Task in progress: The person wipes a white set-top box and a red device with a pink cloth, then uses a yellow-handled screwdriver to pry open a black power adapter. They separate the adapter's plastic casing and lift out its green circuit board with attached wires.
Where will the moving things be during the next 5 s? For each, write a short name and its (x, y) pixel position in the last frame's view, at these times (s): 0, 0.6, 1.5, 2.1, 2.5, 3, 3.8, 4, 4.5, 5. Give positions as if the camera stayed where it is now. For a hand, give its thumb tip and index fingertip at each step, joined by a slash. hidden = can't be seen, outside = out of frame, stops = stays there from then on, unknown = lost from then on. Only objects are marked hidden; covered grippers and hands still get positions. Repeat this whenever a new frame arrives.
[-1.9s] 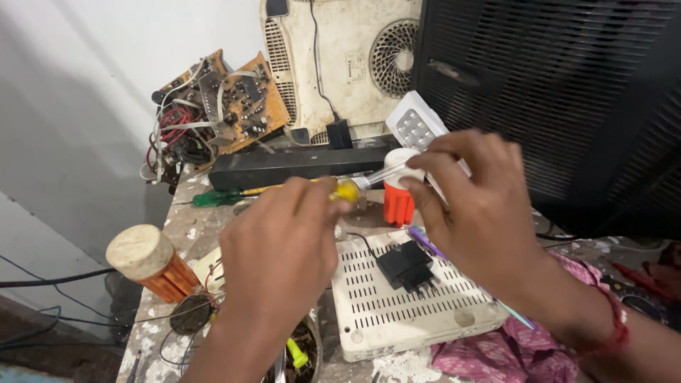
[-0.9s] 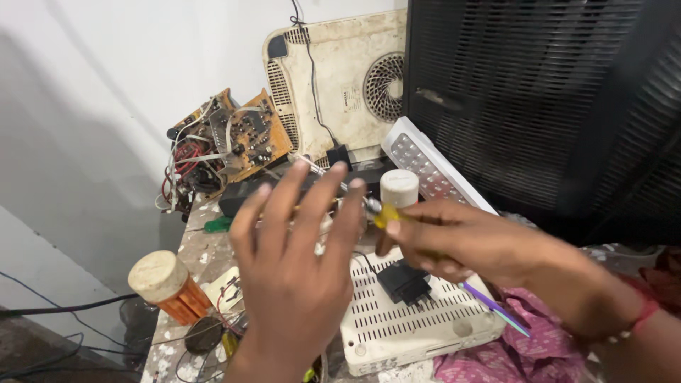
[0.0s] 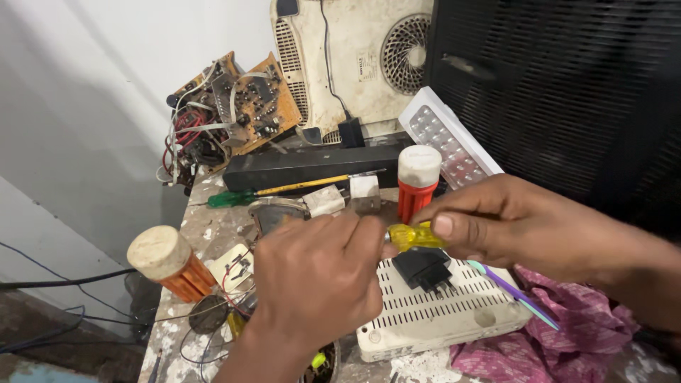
yellow-handled screwdriver: (399, 236) (416, 233) (408, 202) (357, 226) (347, 221) (354, 197) (367, 222) (380, 223) (378, 223) (390, 206)
left hand: (384, 241)/(366, 251) (398, 248)/(391, 212) (372, 199)/(271, 143) (333, 202)/(366, 208) (324, 197)/(350, 207) (330, 185)/(364, 180) (389, 221)/(373, 207) (384, 214)/(377, 221) (400, 218)/(374, 202) (407, 211)/(374, 208)
right hand: (446, 225)/(423, 244) (457, 201)/(464, 249) (442, 191)/(413, 224) (387, 213)/(374, 272) (381, 212)/(362, 263) (380, 206)/(352, 231) (422, 173)/(408, 183) (424, 175)/(410, 185) (448, 152)/(423, 162) (453, 132)/(430, 146)

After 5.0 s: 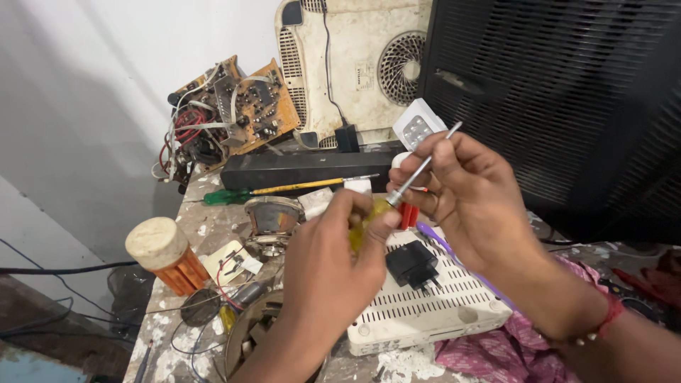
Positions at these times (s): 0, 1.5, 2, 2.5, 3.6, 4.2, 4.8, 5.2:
yellow-handled screwdriver: (383, 207) (377, 227) (371, 223) (367, 222) (346, 206) (343, 211) (356, 216) (360, 218)
left hand: (399, 213)/(368, 209) (349, 196)/(344, 146) (349, 181)/(343, 159) (344, 186)/(330, 172) (296, 146)/(306, 130) (296, 152)/(300, 136) (316, 151)/(325, 147) (322, 155)/(323, 148)
right hand: (444, 141)/(422, 153) (392, 218)/(373, 264) (380, 225)/(383, 260) (369, 224)/(372, 244) (383, 220)/(370, 266) (372, 231)/(373, 268) (376, 233)/(357, 264) (382, 224)/(391, 266)

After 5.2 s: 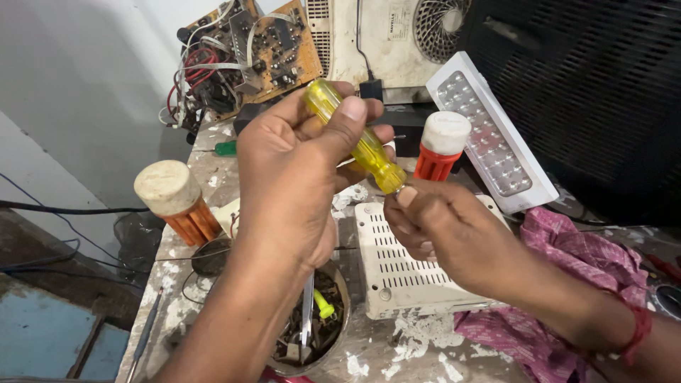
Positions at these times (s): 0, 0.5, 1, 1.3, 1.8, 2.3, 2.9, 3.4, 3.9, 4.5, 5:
yellow-handled screwdriver: (389, 178) (390, 175) (395, 177) (389, 176) (388, 160) (380, 149) (393, 171) (385, 162) (386, 150) (388, 167) (399, 181)
left hand: (357, 101)/(356, 95) (355, 104)/(350, 91) (357, 101)/(362, 85) (353, 100)/(359, 83) (345, 108)/(345, 81) (333, 103)/(330, 76) (353, 117)/(352, 93) (346, 108)/(342, 90) (384, 149)/(397, 161) (384, 190)/(385, 170) (369, 179)/(383, 161)
right hand: (411, 187)/(415, 232) (391, 195)/(399, 185) (412, 191)/(395, 217) (410, 181)/(395, 219) (413, 179)/(407, 202) (395, 180)/(408, 165) (393, 186)/(401, 177) (393, 178)/(387, 182) (406, 149)/(386, 190) (414, 158)/(404, 133) (408, 185)/(405, 214)

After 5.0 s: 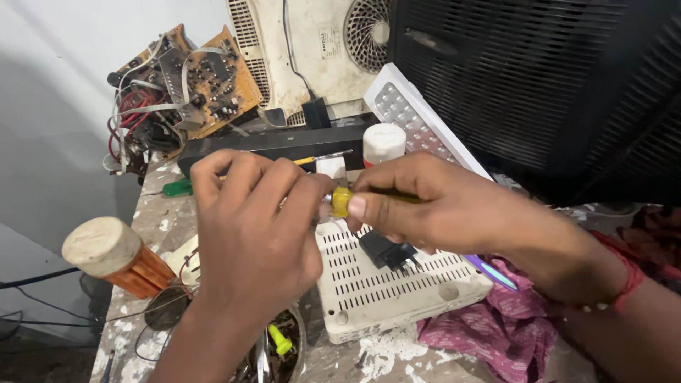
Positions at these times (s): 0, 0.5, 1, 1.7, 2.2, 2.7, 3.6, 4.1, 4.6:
yellow-handled screwdriver: (342, 201) (331, 183) (327, 202) (319, 200) (329, 182) (323, 198) (327, 197) (382, 168) (407, 194)
left hand: (310, 204)/(319, 186) (307, 175)/(293, 162) (307, 175)/(359, 165) (310, 173)/(342, 190) (306, 156)/(330, 162) (306, 156)/(318, 210) (312, 147)/(316, 217) (291, 157)/(288, 179) (361, 236)/(321, 183)
right hand: (350, 204)/(356, 231) (343, 192)/(340, 211) (350, 185)/(333, 237) (345, 193)/(325, 240) (332, 199)/(328, 198) (326, 223)/(332, 194) (348, 183)/(351, 230) (409, 192)/(411, 173) (411, 216)/(412, 193)

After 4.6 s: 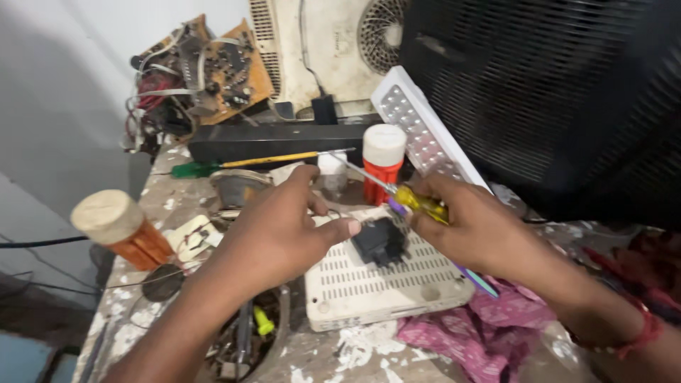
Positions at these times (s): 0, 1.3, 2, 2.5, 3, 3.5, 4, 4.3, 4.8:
yellow-handled screwdriver: (405, 196) (416, 201) (436, 197) (430, 225) (429, 233) (407, 239) (409, 222) (423, 207) (433, 205)
black power adapter: (379, 242) (400, 221) (347, 220) (342, 222) (345, 224) (326, 218) (315, 216) (328, 222) (333, 226)
left hand: (355, 231)/(322, 177) (399, 256)/(363, 205) (350, 247)/(324, 194) (346, 250)/(319, 192) (353, 252)/(326, 198) (332, 241)/(301, 192) (309, 231)/(276, 188) (316, 232)/(291, 195) (327, 228)/(305, 196)
right hand: (407, 218)/(411, 195) (419, 221)/(421, 205) (459, 217)/(465, 190) (454, 240)/(448, 218) (450, 244)/(448, 224) (421, 264)/(417, 236) (440, 253)/(422, 215) (467, 213)/(483, 159) (479, 210)/(507, 168)

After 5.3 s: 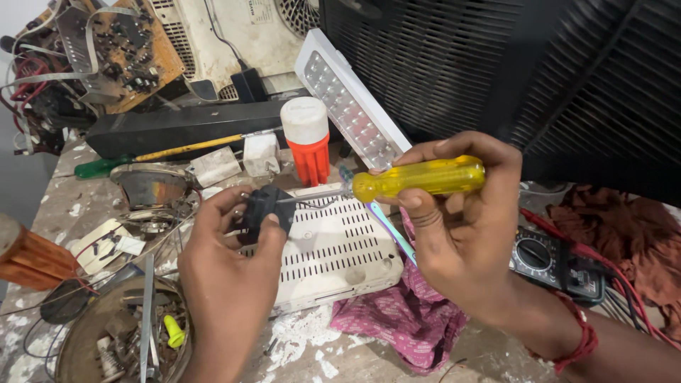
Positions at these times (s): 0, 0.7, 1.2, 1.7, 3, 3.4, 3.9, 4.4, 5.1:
yellow-handled screwdriver: (365, 187) (370, 179) (367, 180) (369, 177) (370, 211) (364, 217) (360, 193) (348, 183) (362, 182)
black power adapter: (267, 213) (269, 216) (269, 215) (265, 217) (262, 217) (258, 215) (269, 202) (312, 204) (329, 201)
left hand: (273, 220)/(246, 193) (277, 221)/(250, 198) (279, 224)/(251, 199) (271, 222)/(245, 200) (268, 221)/(242, 194) (264, 220)/(236, 196) (268, 211)/(243, 193) (303, 222)/(287, 181) (336, 239)/(300, 175)
right hand: (410, 189)/(445, 155) (413, 181)/(449, 147) (410, 180)/(444, 144) (408, 159)/(430, 145) (379, 227)/(356, 198) (373, 217)/(350, 211) (362, 204)/(355, 187) (325, 209)/(327, 178) (348, 191)/(347, 187)

